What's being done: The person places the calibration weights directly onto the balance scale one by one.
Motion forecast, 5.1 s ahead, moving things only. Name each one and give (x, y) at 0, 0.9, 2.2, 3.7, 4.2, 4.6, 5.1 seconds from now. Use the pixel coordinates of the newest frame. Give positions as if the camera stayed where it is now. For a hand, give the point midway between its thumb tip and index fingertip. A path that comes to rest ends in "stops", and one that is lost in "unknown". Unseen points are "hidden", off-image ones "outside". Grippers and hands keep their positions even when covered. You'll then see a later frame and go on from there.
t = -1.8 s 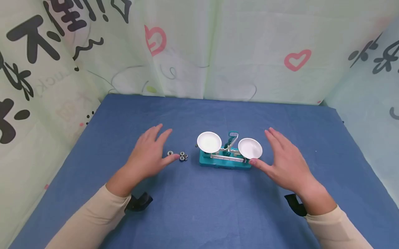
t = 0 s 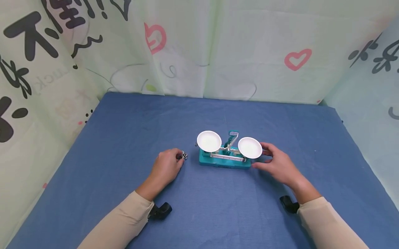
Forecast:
medium steel calibration weight: (179, 156) (179, 154) (209, 137) (206, 141) stops
left hand: (189, 156) (188, 154) (215, 139) (213, 142) (198, 141) (188, 150) (190, 154)
right hand: (258, 153) (252, 155) (251, 157) stops

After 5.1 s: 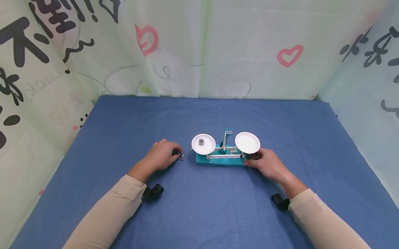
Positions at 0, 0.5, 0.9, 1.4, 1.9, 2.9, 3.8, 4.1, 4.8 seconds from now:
medium steel calibration weight: (179, 153) (177, 147) (178, 143) (198, 137) (207, 141) stops
left hand: (187, 154) (184, 148) (185, 143) (205, 140) (215, 142) (198, 140) (188, 153) stops

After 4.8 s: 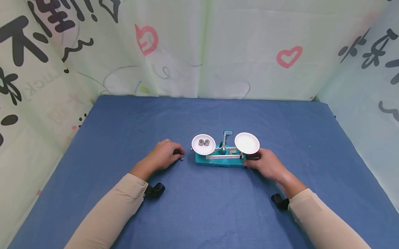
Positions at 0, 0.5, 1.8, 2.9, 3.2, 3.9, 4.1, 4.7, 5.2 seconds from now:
small steel calibration weight: (181, 156) (180, 149) (194, 145) (201, 143) stops
left hand: (189, 154) (187, 149) (200, 146) (205, 144) (206, 143) (196, 144) (192, 147) (189, 157) (190, 158)

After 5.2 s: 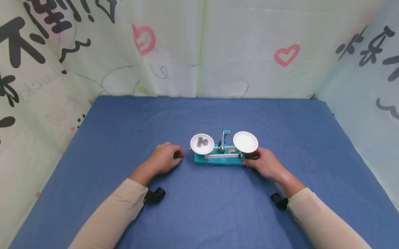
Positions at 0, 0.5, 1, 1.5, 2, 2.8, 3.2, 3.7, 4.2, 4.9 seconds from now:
tiny steel calibration weight: (181, 157) (181, 151) (186, 146) (192, 143) (201, 143) stops
left hand: (189, 157) (188, 152) (192, 148) (199, 143) (207, 142) (210, 143) (211, 143) (211, 142) (208, 141) (191, 143)

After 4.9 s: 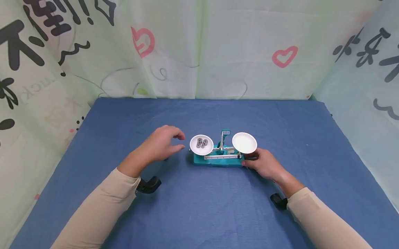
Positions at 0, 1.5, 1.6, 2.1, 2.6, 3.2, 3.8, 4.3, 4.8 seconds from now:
large steel calibration weight: (166, 158) (166, 155) (168, 153) (174, 149) (199, 139) (235, 137) (247, 139) stops
left hand: (190, 144) (175, 155) (175, 154) (182, 150) (206, 142) (240, 139) (250, 139) stops

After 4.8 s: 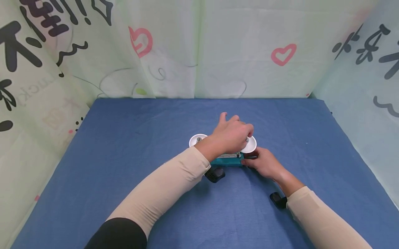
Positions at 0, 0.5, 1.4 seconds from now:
left hand: (250, 139) (250, 138) (235, 136)

